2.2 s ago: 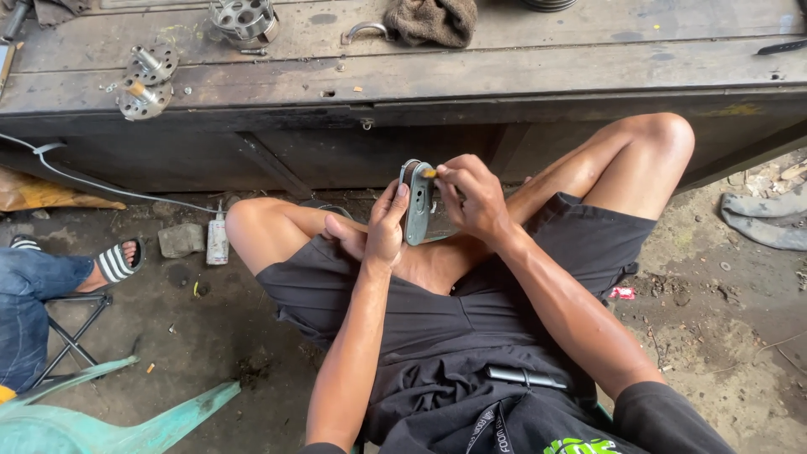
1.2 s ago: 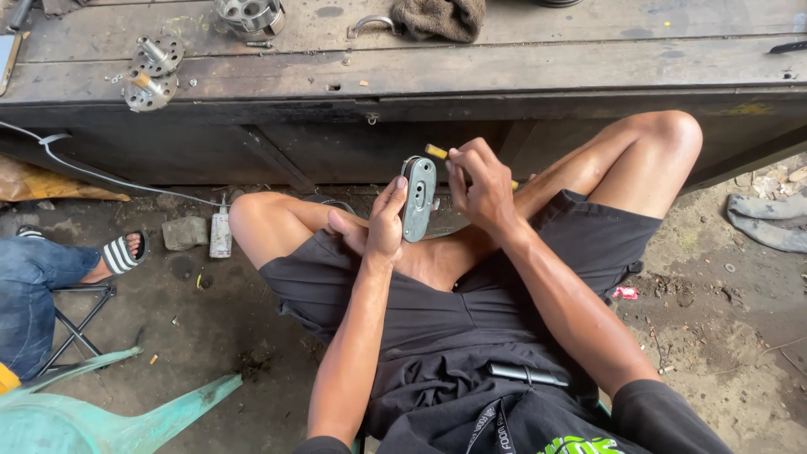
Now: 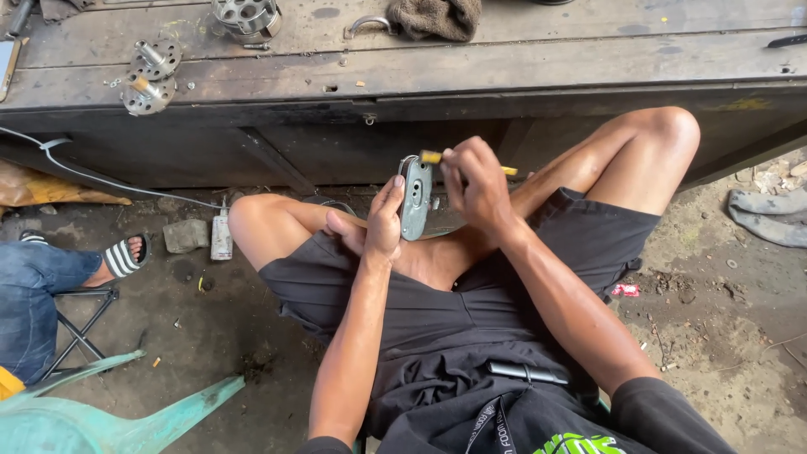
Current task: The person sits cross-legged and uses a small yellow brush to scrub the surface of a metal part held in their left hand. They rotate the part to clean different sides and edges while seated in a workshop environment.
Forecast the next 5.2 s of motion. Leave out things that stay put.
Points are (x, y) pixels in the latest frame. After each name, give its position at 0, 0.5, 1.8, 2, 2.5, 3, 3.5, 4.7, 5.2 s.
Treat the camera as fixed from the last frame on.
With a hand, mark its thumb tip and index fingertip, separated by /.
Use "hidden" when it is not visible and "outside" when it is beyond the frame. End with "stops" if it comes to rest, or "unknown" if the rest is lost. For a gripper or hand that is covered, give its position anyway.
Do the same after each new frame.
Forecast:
small yellow brush: (441, 159) (432, 174) (443, 155) (433, 174) (446, 161) (447, 152) (465, 150) (430, 175) (427, 175)
left hand: (405, 179)/(419, 175) (405, 177)/(419, 175) (407, 178)/(423, 185) (405, 176)/(421, 181) (406, 176)/(424, 182) (404, 181)/(425, 180) (396, 186)/(419, 167) (410, 187)/(405, 153) (418, 190)/(404, 154)
right hand: (445, 162)/(444, 159) (438, 173)/(440, 168) (449, 160)/(450, 158) (436, 178)/(437, 174) (451, 162)/(452, 162) (451, 154)/(453, 152) (469, 154)/(465, 144) (441, 174)/(438, 173) (437, 174)/(437, 176)

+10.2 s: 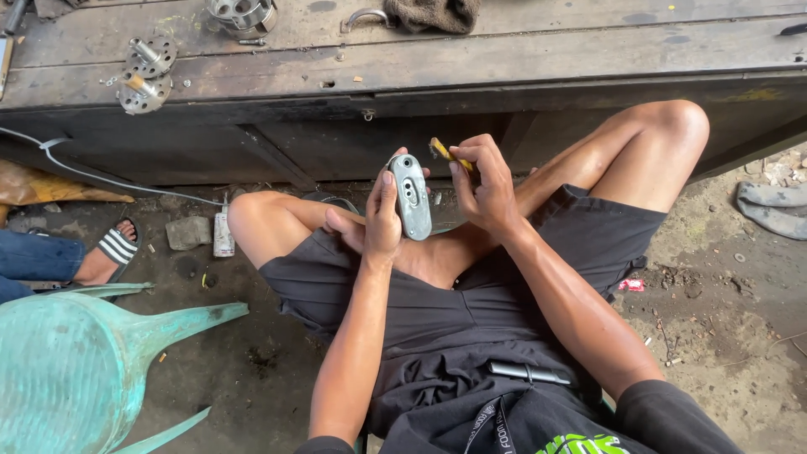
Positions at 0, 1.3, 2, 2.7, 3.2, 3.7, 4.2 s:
small yellow brush: (450, 155) (434, 152) (427, 162) (427, 166) (433, 157) (436, 151) (435, 145)
left hand: (389, 175)/(401, 147) (403, 177)/(406, 149) (400, 173)/(405, 148) (400, 173)/(405, 148) (393, 173)/(401, 150) (398, 173)/(404, 150) (406, 174)/(409, 152)
right hand: (456, 161)/(454, 152) (449, 163)/(443, 160) (442, 174)/(435, 168) (442, 176)/(437, 172) (445, 169)/(441, 163) (451, 162)/(445, 157) (447, 158)/(442, 153)

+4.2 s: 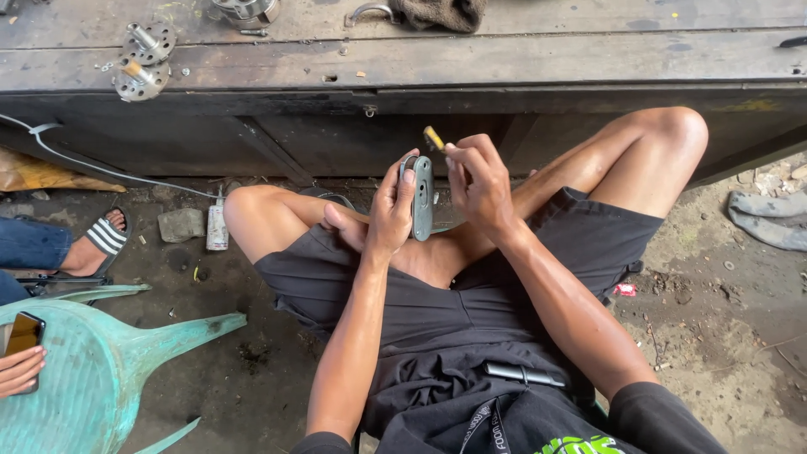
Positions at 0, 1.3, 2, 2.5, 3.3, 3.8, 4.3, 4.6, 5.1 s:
oval gray metal part: (421, 198) (417, 194) (420, 197) (416, 198) (409, 197) (409, 191) stops
small yellow brush: (439, 143) (428, 157) (448, 138) (461, 147) (457, 152) (458, 153) (455, 156) (447, 165) (446, 167)
right hand: (451, 156)/(446, 151) (443, 171)/(436, 166) (458, 150)/(454, 143) (464, 152)/(462, 145) (458, 158)/(453, 146) (459, 159)/(455, 148) (456, 161)/(451, 150) (446, 168)/(439, 159) (444, 170)/(438, 161)

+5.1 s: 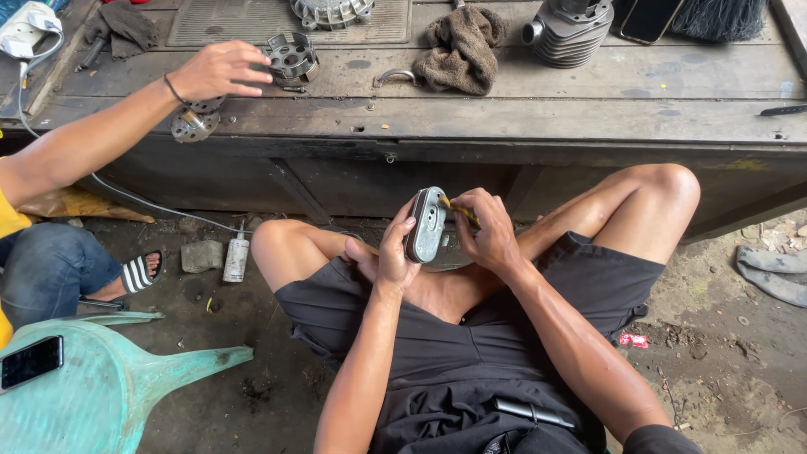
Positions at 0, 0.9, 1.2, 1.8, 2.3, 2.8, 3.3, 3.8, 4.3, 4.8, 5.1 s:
small yellow brush: (459, 209) (460, 215) (458, 217) (456, 216) (458, 213) (456, 210) (451, 222) (456, 207) (442, 218) stops
left hand: (416, 216)/(422, 188) (408, 219)/(416, 200) (408, 217)/(414, 203) (404, 212)/(416, 203) (405, 215)/(417, 204) (406, 213)/(417, 203) (401, 217)/(412, 205) stops
right hand: (457, 212)/(452, 204) (455, 217)/(451, 208) (454, 221)/(449, 212) (450, 220)/(449, 211) (454, 216)/(452, 208) (456, 213)/(455, 207) (448, 225)/(450, 219) (457, 212)/(458, 208) (447, 220)/(447, 223) stops

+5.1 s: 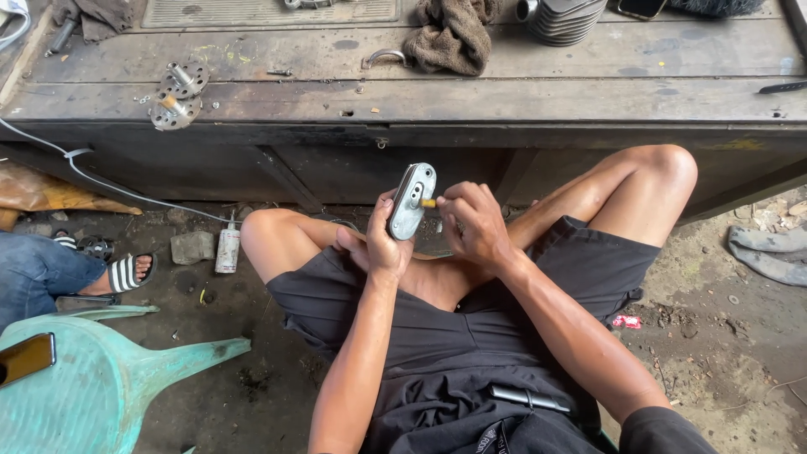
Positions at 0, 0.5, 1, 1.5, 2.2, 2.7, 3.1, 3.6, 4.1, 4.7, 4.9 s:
small yellow brush: (434, 203) (441, 201) (446, 188) (442, 198) (443, 192) (446, 193) (440, 201) (454, 180) (444, 197) (447, 192) (454, 182)
right hand: (443, 208)/(444, 213) (449, 205)/(446, 202) (454, 194)/(452, 189) (448, 205)/(445, 200) (450, 197)/(448, 195) (451, 199)/(449, 197) (447, 207)/(445, 209) (460, 187)/(459, 188) (449, 201)/(447, 202) (453, 198)/(451, 195) (460, 189)/(457, 186)

